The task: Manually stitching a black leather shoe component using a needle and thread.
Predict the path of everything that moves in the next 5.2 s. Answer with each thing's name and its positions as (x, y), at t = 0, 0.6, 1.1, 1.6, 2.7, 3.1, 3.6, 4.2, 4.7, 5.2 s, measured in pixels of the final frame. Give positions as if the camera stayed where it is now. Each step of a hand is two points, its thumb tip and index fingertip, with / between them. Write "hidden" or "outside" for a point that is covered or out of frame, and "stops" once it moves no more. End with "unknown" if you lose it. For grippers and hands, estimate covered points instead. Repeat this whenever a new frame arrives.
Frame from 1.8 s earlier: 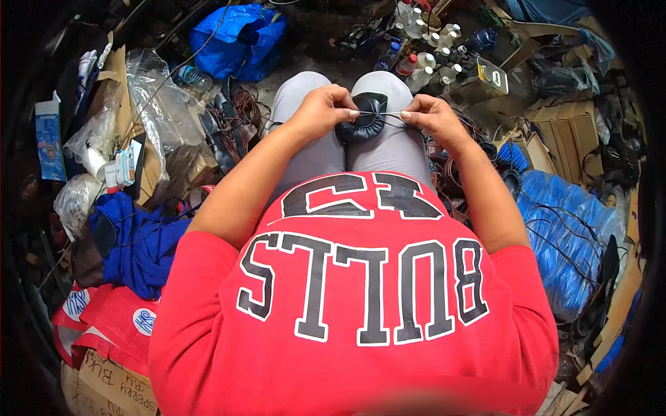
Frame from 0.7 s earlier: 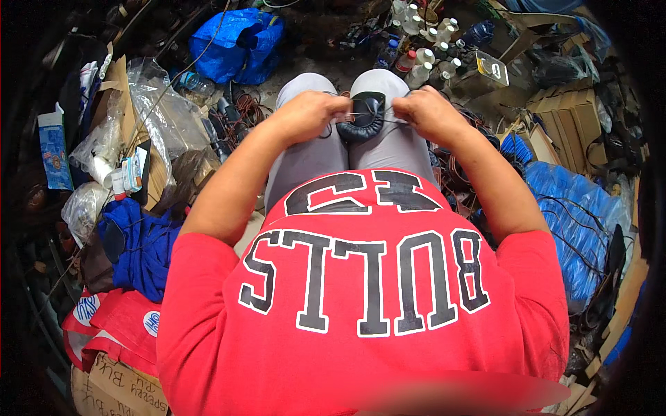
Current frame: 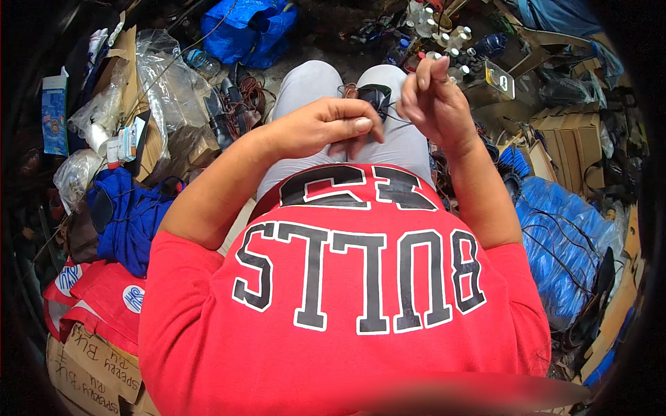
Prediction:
black and brown leather shoe upper: (373, 101) (373, 101) (373, 101) (367, 108) (367, 114) (363, 112) (365, 107) (365, 107) (365, 107) (369, 116)
long black thread: (395, 116) (314, 90) (324, 96) (400, 110) (321, 90) (294, 85) (404, 120) (401, 100) (308, 75) (299, 84)
left hand: (364, 127)/(365, 140) (79, 111)/(75, 104) (300, 98)/(295, 105) (374, 107)/(375, 99) (368, 114)/(381, 107) (370, 104)/(375, 92) (330, 72)/(328, 82) (343, 49)/(342, 79) (290, 60)/(292, 72) (351, 138)/(359, 123)
right hand: (443, 66)/(420, 91) (562, 176)/(566, 165) (422, 113)/(429, 126) (407, 106)/(402, 98) (398, 111)/(389, 112) (386, 116)/(379, 110) (415, 89)/(418, 94) (443, 76)/(425, 77) (450, 129)/(447, 113) (375, 117)/(390, 110)

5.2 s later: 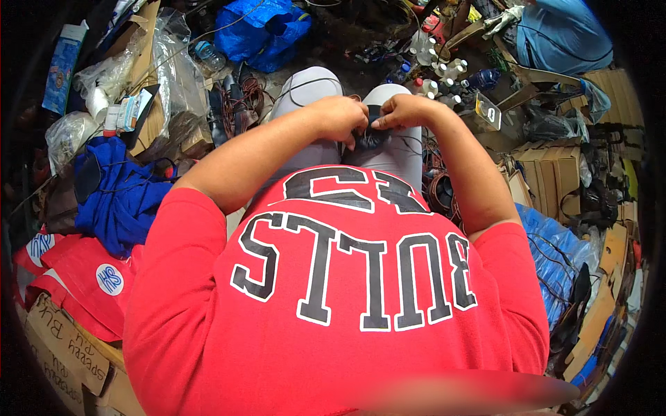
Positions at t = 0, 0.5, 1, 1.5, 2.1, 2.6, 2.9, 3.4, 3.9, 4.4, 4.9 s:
long black thread: (309, 84) (309, 84) (309, 84) (313, 84) (398, 135) hidden hidden hidden (304, 80) (316, 77) (308, 79)
metal sewing needle: hidden hidden hidden (396, 131) (393, 123) (391, 122) (392, 123) (390, 123) stops
metal sewing needle: hidden hidden hidden hidden hidden hidden hidden hidden hidden (362, 115) (376, 118)
left hand: (349, 146)/(358, 133) (358, 143)/(362, 127) (352, 134)/(356, 122) (391, 118)/(392, 108) (381, 114)/(389, 113) (382, 118)/(393, 116) (381, 119)/(392, 117) (343, 100)/(350, 90) (345, 118)/(352, 104) (326, 114)/(351, 111) (361, 120)/(371, 116)
right hand: (374, 129)/(387, 126) (391, 121)/(394, 131) (387, 118)/(397, 125) (396, 139)/(405, 149) (405, 132)/(400, 125) (401, 131)/(396, 124) (403, 130)/(396, 124) (396, 131)/(393, 123) (394, 144)/(388, 127) unknown

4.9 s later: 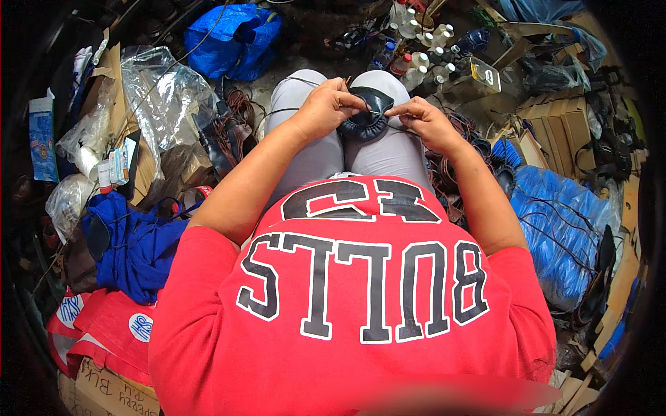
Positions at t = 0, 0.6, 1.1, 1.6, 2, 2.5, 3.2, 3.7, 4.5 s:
long black thread: (289, 85) (291, 88) (294, 85) (393, 120) (403, 116) (306, 75) (390, 109) (304, 106) (385, 117)
metal sewing needle: (383, 113) (383, 114) (381, 115) (360, 107) hidden hidden hidden hidden hidden
metal sewing needle: (370, 109) (376, 111) (374, 115) (399, 112) (419, 106) hidden hidden hidden hidden
left hand: (355, 114)/(365, 108) (364, 114)/(374, 109) (372, 117)/(373, 109) (357, 112)/(357, 106) (364, 106)/(367, 103) (353, 109)/(356, 105) (326, 111)/(327, 109) (218, 44)/(230, 58) (335, 121)/(339, 111)
right hand: (402, 120)/(388, 114) (403, 123)/(386, 114) (387, 118)/(384, 111) (399, 118)/(400, 117) (421, 98)/(423, 95) (395, 116)/(395, 115) (435, 62)/(430, 70) (512, 64)/(501, 75) (400, 126)/(397, 127)

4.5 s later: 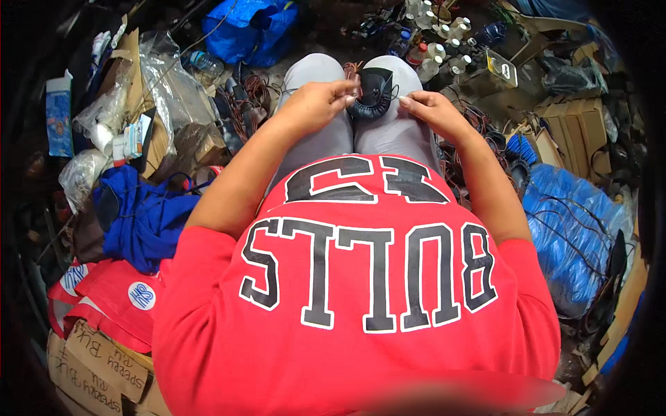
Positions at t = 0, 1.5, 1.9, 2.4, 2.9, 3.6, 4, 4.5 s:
long black thread: (393, 97) (301, 61) (300, 59) (303, 64) (293, 69) (317, 73) (298, 91) (293, 77)
left hand: (342, 98)/(348, 89) (379, 94)/(388, 90) (370, 96)/(384, 91) (341, 95)/(337, 84) (352, 36)/(375, 58) (309, 45)/(315, 52) (364, 120)/(368, 102) (393, 88)/(393, 81)
right hand: (408, 106)/(406, 108) (403, 105)/(396, 97) (402, 94)/(395, 96) (402, 97)/(404, 95) (400, 95)/(399, 81) (452, 107)/(450, 90) (387, 88)/(395, 95) (395, 103)/(410, 111)

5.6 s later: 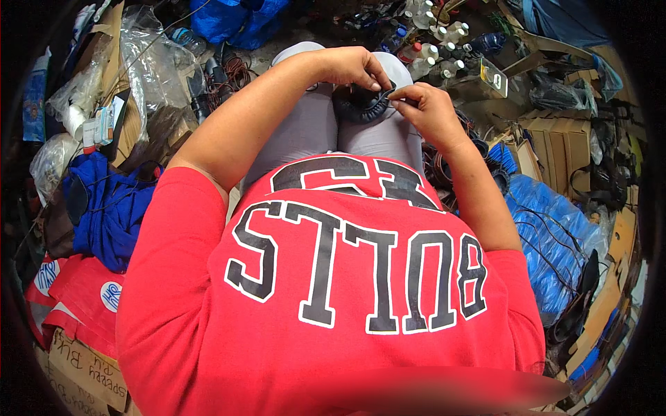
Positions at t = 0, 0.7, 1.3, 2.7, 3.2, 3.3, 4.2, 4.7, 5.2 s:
long black thread: (311, 88) (294, 76) (280, 67) (287, 74) (292, 74) (292, 73) (402, 96) (400, 103) (312, 60)
metal sewing needle: hidden hidden (359, 86) (371, 98) (373, 100) (372, 99) (422, 80) hidden hidden
left hand: (375, 93)/(387, 90) (366, 86)/(382, 79) (340, 89)/(344, 83) (348, 102)/(363, 99) (371, 102)/(369, 96) (370, 101)/(367, 95) (360, 93)/(362, 90) (292, 85)/(295, 84) (343, 105)/(334, 113)
right hand: (400, 104)/(394, 95) (392, 108)/(387, 98) (396, 118)/(386, 103) (395, 114)/(386, 98) (387, 106)/(384, 97) (384, 105)/(385, 101) (429, 87)/(428, 80) (428, 111)/(425, 109) (430, 90)/(415, 97)

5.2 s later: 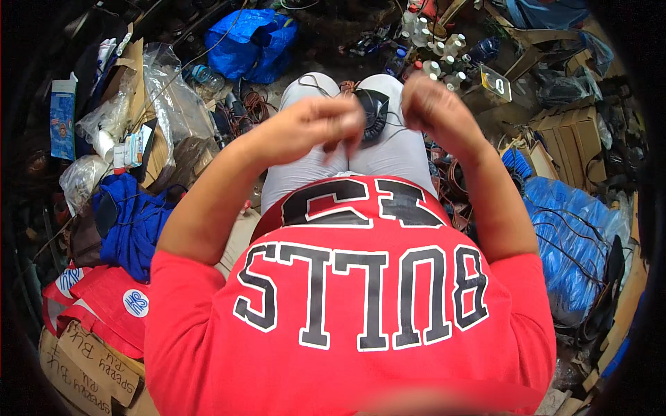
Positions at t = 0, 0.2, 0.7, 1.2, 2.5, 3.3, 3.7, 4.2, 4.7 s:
long black thread: (314, 85) (308, 103) (404, 119) (313, 107) hidden (398, 117) (399, 127) (294, 102) (294, 102)
left hand: (341, 121)/(337, 130) (152, 117)/(151, 111) (321, 118)/(333, 102) (287, 94)/(289, 83) (374, 123)/(386, 122) (321, 102)/(316, 96) (306, 62)/(303, 91) (347, 140)/(358, 123) (363, 149)/(362, 129)
right hand: (422, 99)/(411, 108) (509, 141)/(505, 131) (417, 133)/(413, 116) (450, 123)/(441, 117) (405, 125)/(392, 121) (411, 108)/(411, 109) (443, 88)/(444, 115) (394, 104)/(393, 86) (393, 114)/(404, 126)

